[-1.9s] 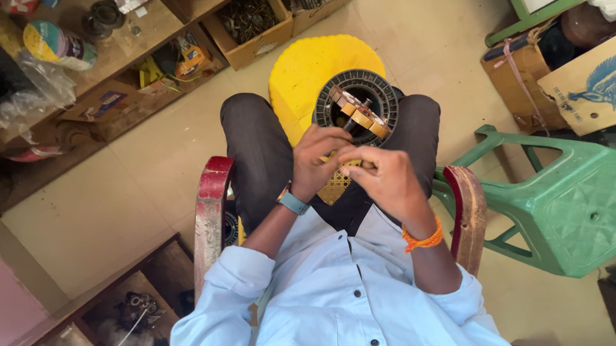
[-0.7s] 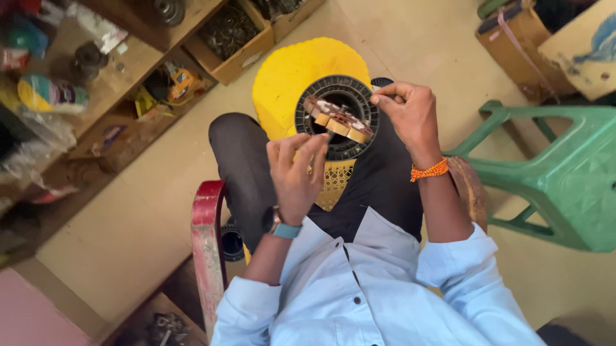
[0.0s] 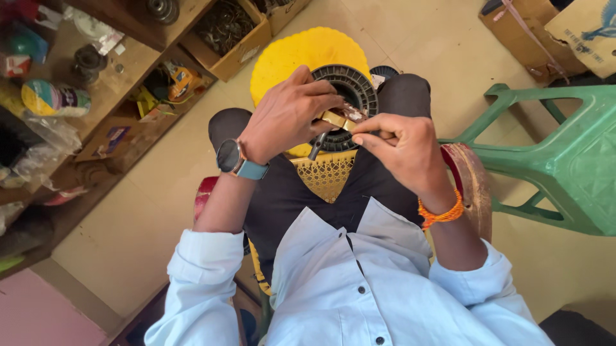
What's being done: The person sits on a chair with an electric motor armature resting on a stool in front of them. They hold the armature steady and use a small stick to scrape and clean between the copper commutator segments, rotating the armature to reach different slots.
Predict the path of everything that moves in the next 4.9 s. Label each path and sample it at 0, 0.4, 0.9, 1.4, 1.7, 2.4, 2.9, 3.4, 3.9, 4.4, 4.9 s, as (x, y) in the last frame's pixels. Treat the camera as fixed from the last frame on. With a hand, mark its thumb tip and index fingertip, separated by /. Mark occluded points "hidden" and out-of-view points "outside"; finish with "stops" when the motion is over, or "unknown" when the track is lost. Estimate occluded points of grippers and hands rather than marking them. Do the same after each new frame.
motor armature with metal shaft: (337, 117) (340, 115) (342, 115) (339, 104) (345, 104) (336, 110) (344, 119) (340, 115) (339, 102) (343, 105) (335, 110)
small thin stick: (349, 132) (347, 136) (339, 139) (332, 142) (347, 93) (384, 100) (348, 141) (344, 139) (341, 138) (355, 91) (382, 97)
left hand: (328, 127)/(339, 105) (334, 124)/(343, 102) (322, 122)/(343, 96) (324, 134)/(321, 130) (331, 122)/(329, 125) (343, 142)/(346, 121) (334, 125)/(346, 109) (322, 137)/(346, 117) (323, 131)/(322, 128) (335, 121)/(331, 122) (338, 146)/(340, 123)
right hand: (359, 138)/(359, 132) (350, 139)/(353, 137) (337, 144)/(329, 136) (346, 143)/(344, 140) (355, 85)/(357, 86) (393, 100)/(394, 101) (354, 140)/(357, 137) (338, 143)/(341, 144) (354, 140)/(353, 137) (361, 89)/(362, 88) (388, 98)/(389, 98)

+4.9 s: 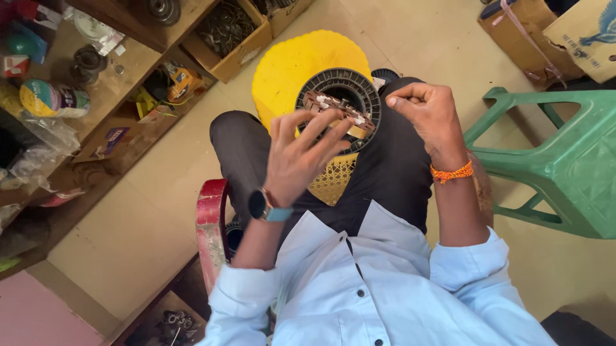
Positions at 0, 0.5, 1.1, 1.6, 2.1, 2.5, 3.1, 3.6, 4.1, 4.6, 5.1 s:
small thin stick: (384, 100) (354, 144) (340, 160) (330, 173) (351, 95) (371, 91) (365, 139) (341, 145) (335, 140) (336, 149) (338, 157)
left hand: (342, 149)/(344, 126) (332, 133)/(344, 106) (320, 139)/(341, 118) (328, 154)/(324, 148) (332, 127)/(329, 120) (340, 134)/(334, 131) (337, 135)/(344, 109) (337, 133)/(344, 105) (337, 130)/(344, 105) (330, 128)/(349, 101) (336, 156)/(331, 149)
right hand: (390, 101)/(391, 101) (364, 148)/(364, 144) (330, 151)/(332, 147) (335, 178)/(336, 175) (357, 87)/(363, 91) (376, 91)/(379, 89) (377, 141)/(377, 138) (348, 149)/(350, 141) (340, 143)/(341, 136) (345, 148)/(337, 140) (349, 159)/(352, 153)

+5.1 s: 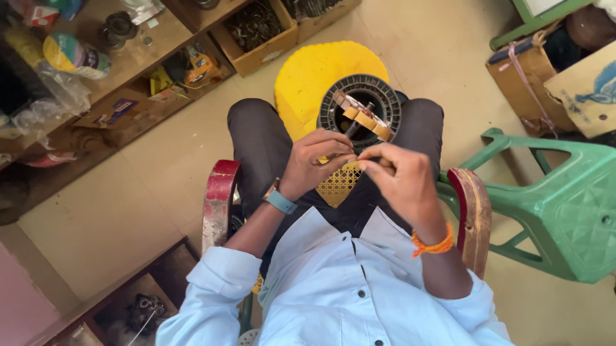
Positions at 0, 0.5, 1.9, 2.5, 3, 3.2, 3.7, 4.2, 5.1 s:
motor armature with metal shaft: (364, 115) (363, 116) (355, 124) (364, 117) (365, 115) (366, 116) (364, 117) (368, 123) (371, 123)
small thin stick: (354, 159) (373, 104) (368, 136) (375, 124) (381, 116) (378, 95) (397, 107) (418, 112) (380, 146)
left hand: (353, 158)/(349, 150) (355, 126)/(347, 125) (348, 132)/(364, 110) (338, 157)/(361, 142) (346, 138)/(345, 135) (353, 130)/(350, 131) (355, 127)/(349, 128) (360, 131)/(372, 108) (363, 130)/(372, 112)
right hand: (365, 162)/(368, 157) (381, 102)/(382, 103) (375, 139)/(377, 131) (357, 159)/(359, 159) (393, 117)/(391, 116) (384, 91)/(387, 93) (405, 108)/(407, 106) (427, 114)/(427, 116) (386, 150)/(388, 146)

